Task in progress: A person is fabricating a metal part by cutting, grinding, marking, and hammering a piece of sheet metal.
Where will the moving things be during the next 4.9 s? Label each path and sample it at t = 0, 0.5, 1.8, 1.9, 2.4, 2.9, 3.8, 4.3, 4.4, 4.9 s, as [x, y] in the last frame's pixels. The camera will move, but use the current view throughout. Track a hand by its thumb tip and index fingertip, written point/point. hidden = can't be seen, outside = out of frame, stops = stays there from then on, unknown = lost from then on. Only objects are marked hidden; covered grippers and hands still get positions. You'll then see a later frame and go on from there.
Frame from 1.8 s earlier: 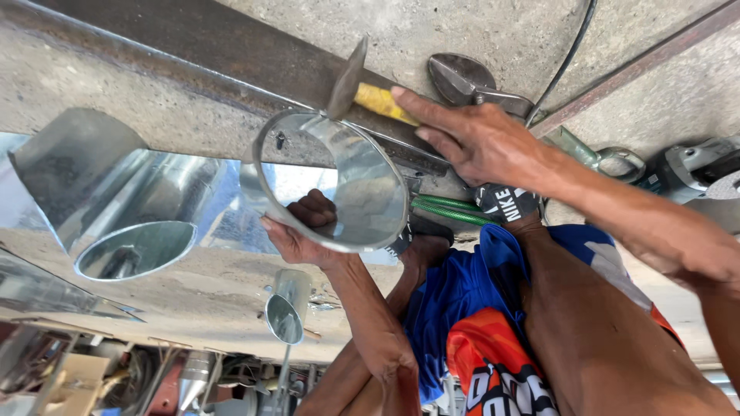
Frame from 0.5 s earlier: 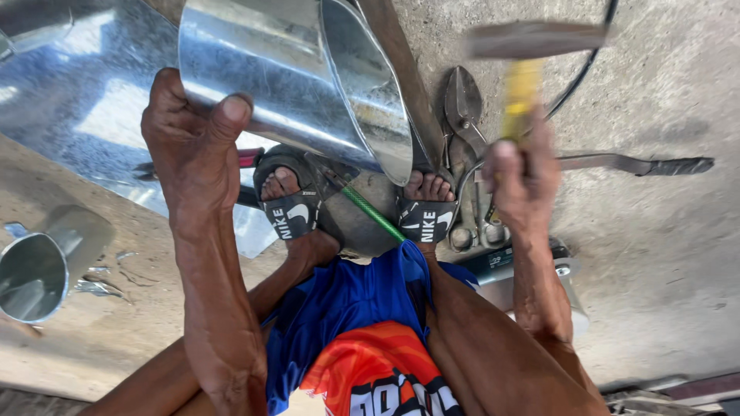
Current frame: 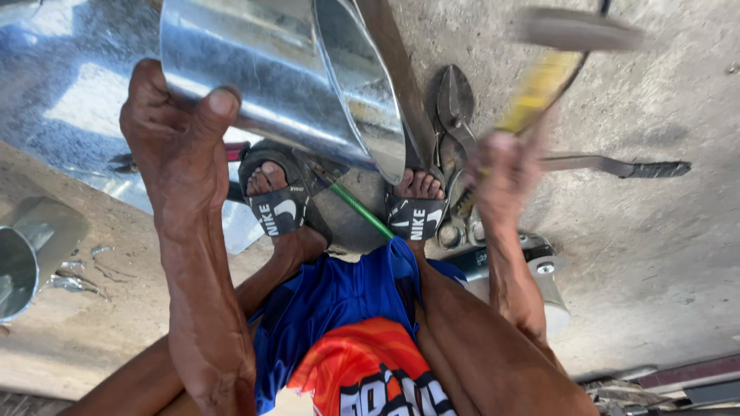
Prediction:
yellow-handled hammer: [534, 95] [478, 107] [485, 113] [449, 124] [483, 87] [464, 120] [480, 79] [459, 72] [464, 59] [449, 64]
short angle-cut sheet metal tube: [287, 79] [290, 83] [297, 77] [301, 75] [299, 60] [321, 90] [339, 89] [347, 75] [345, 78] [353, 65]
left hand: [230, 105]/[199, 109] [231, 117]/[201, 116] [238, 119]/[202, 123] [241, 116]/[204, 117] [230, 85]/[181, 106] [254, 142]/[212, 116] [260, 130]/[217, 131] [255, 76]/[226, 72] [257, 63]/[235, 58] [262, 24]/[236, 38]
right hand: [494, 151]/[535, 113] [481, 157]/[497, 122] [471, 168]/[486, 127] [465, 166]/[483, 124] [473, 139]/[497, 99] [467, 165]/[479, 125] [476, 145]/[499, 99] [471, 125]/[485, 77] [469, 121]/[480, 68] [457, 121]/[469, 67]

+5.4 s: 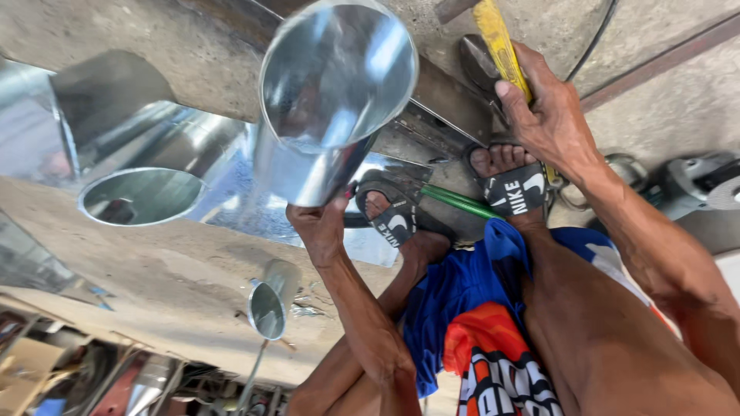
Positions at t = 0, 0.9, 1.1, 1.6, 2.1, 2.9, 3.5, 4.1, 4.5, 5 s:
yellow-handled hammer: [503, 52] [527, 79] [496, 83] [451, 115] [576, 19] [496, 87] [497, 95] [490, 123] [504, 104] [417, 142]
short angle-cut sheet metal tube: [330, 102] [373, 152] [378, 150] [387, 151] [403, 146] [395, 152] [403, 152] [420, 139] [415, 146] [240, 305]
left hand: [348, 197]/[328, 178] [424, 201]/[420, 189] [434, 199]/[429, 185] [441, 200]/[430, 190] [461, 190]/[454, 191] [455, 195]/[447, 189] [461, 196]/[450, 185] [485, 185]/[476, 177] [471, 188]/[470, 181] [246, 328]/[245, 311]
right hand: [503, 92]/[505, 49] [529, 116]/[536, 63] [508, 135]/[512, 84] [471, 148]/[463, 107] [570, 84]/[597, 23] [528, 134]/[533, 88] [504, 149]/[504, 103] [519, 161]/[511, 122] [519, 144]/[514, 101] [429, 182]/[444, 158]

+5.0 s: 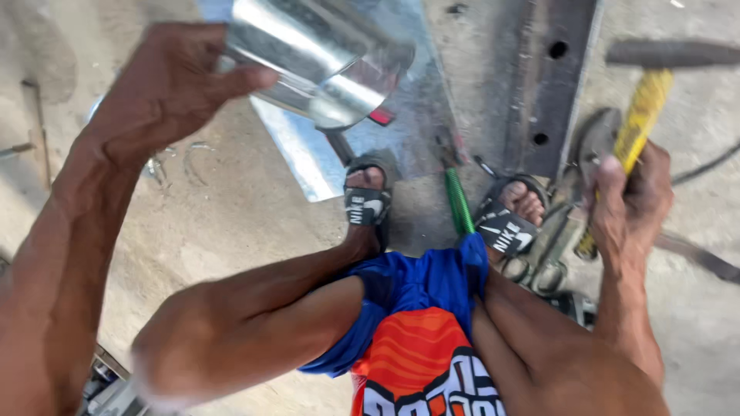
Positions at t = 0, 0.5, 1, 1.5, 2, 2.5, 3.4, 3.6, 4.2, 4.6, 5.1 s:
yellow-handled hammer: [638, 121] [547, 151] [329, 134] [343, 93] [288, 122] [316, 119] [323, 132] [304, 120] [307, 127] [306, 132] [283, 131]
short angle-cut sheet metal tube: [318, 60] [266, 178] [181, 144] [172, 146] [184, 138] [184, 134] [187, 125] [192, 128] stops
red-handled tin snips: [353, 129] [353, 129] [353, 129] [370, 71] [357, 67] stops
left hand: [281, 92]/[280, 75] [263, 109]/[263, 130] [140, 178]/[145, 156] [161, 151]/[162, 130] [172, 147]/[173, 129] [173, 144]/[177, 128] [174, 140]/[178, 126] [177, 140]/[182, 126] stops
right hand: [614, 159]/[614, 154] [541, 189]/[556, 166] [351, 163]/[337, 137] [347, 120]/[356, 103] [297, 143]/[287, 117] [325, 147]/[317, 124] [326, 158]/[321, 134] [317, 149]/[305, 127] [315, 154]/[304, 130] [317, 153]/[306, 130] [288, 147]/[276, 123]

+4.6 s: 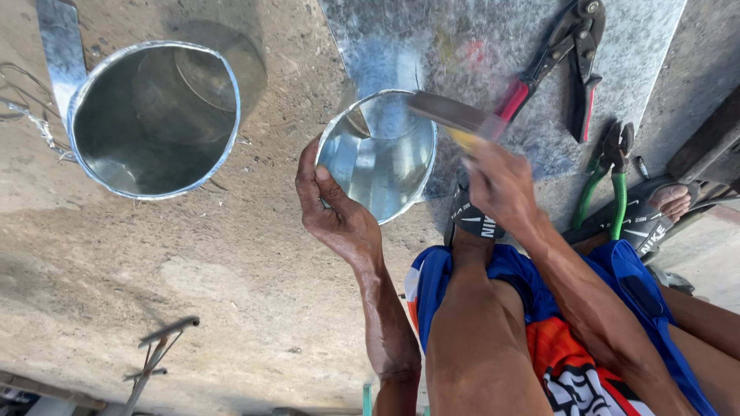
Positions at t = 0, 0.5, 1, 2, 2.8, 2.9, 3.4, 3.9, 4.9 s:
yellow-handled hammer: [468, 141] [470, 151] [455, 111] [441, 121] [373, 129] [388, 128] [445, 100] [479, 104] [487, 128]
short angle-cut sheet metal tube: [377, 155] [374, 160] [376, 155] [363, 168] [350, 173] [351, 168] [361, 164] [349, 160] [353, 163]
left hand: [316, 180]/[312, 152] [316, 180]/[311, 153] [318, 180]/[313, 155] [309, 187]/[306, 161] [303, 192]/[300, 163] [304, 191]/[301, 163] [308, 193]/[300, 166] [299, 161]/[289, 133] [309, 163]/[300, 137]
right hand: [481, 170]/[483, 143] [468, 172]/[465, 140] [476, 155]/[468, 123] [466, 161]/[459, 129] [420, 170]/[388, 137] [422, 173]/[390, 138] [470, 157]/[457, 116] [507, 151]/[505, 119] [520, 167]/[506, 137]

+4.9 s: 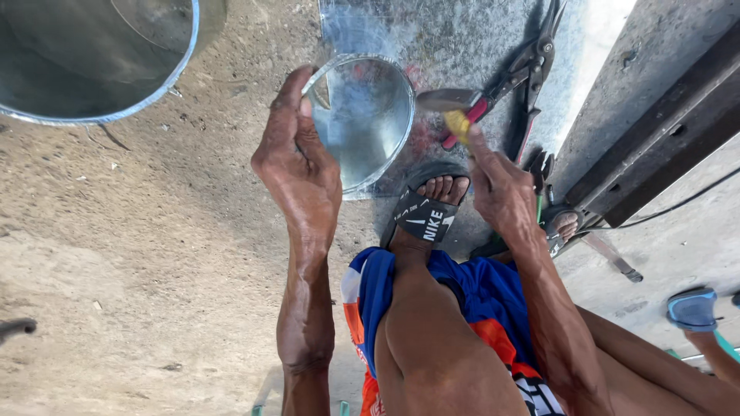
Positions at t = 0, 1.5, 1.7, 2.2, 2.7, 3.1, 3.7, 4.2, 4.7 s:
yellow-handled hammer: [461, 127] [452, 135] [477, 128] [505, 129] [470, 124] [490, 152] [475, 161] [479, 150] [444, 163]
short angle-cut sheet metal tube: [358, 122] [356, 127] [347, 101] [353, 96] [354, 100] [352, 109] [361, 112] [365, 110] [374, 115]
left hand: [302, 115]/[300, 80] [303, 112]/[302, 82] [280, 88]/[274, 55] [291, 83]/[289, 51] [289, 90]/[288, 61] [293, 96]/[291, 65] [314, 105]/[302, 62] [303, 106]/[310, 73] [313, 107]/[319, 75]
right hand: [481, 170]/[481, 138] [468, 173]/[474, 144] [488, 170]/[499, 137] [498, 160]/[505, 130] [485, 166]/[488, 135] [485, 184]/[493, 158] [470, 199]/[490, 165] [485, 189]/[499, 157] [457, 207]/[465, 177]

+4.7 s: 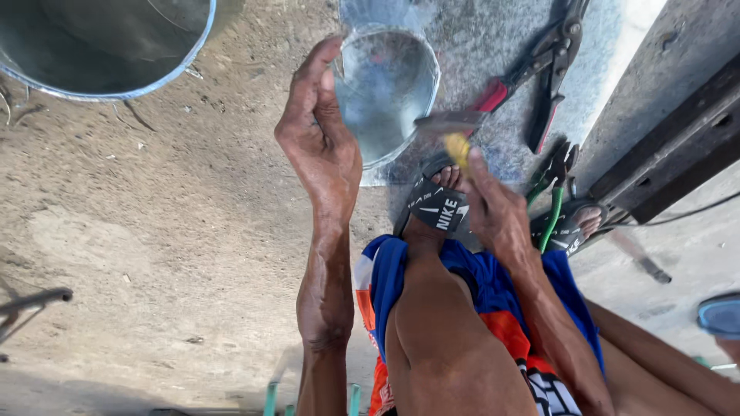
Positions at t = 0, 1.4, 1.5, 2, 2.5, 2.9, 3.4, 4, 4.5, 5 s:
yellow-handled hammer: [459, 150] [472, 119] [487, 117] [505, 91] [445, 168] [433, 204] [608, 92] [619, 80] stops
short angle-cut sheet metal tube: [383, 97] [428, 107] [428, 88] [421, 96] [416, 105] [418, 102] [416, 137] [524, 95] [529, 17] [499, 24]
long angle-cut sheet metal tube: [110, 40] [110, 40] [110, 40] [110, 40] [110, 40] [110, 40] [110, 40] [110, 40] outside [379, 23]
left hand: [321, 88]/[328, 55] [369, 83]/[371, 56] [363, 81]/[365, 54] [358, 84]/[360, 53] [359, 83]/[360, 53] [357, 87]/[355, 57] [364, 155]/[349, 118] [300, 112]/[232, 86] [177, 18]/outside [423, 18]/outside
right hand: [471, 196]/[480, 164] [496, 165]/[503, 135] [498, 162]/[506, 133] [514, 145]/[544, 117] [465, 211]/[475, 185] [452, 228]/[449, 212] [625, 116]/[663, 84] [615, 134]/[590, 106] [551, 64]/[556, 24] [517, 44]/[495, 13]

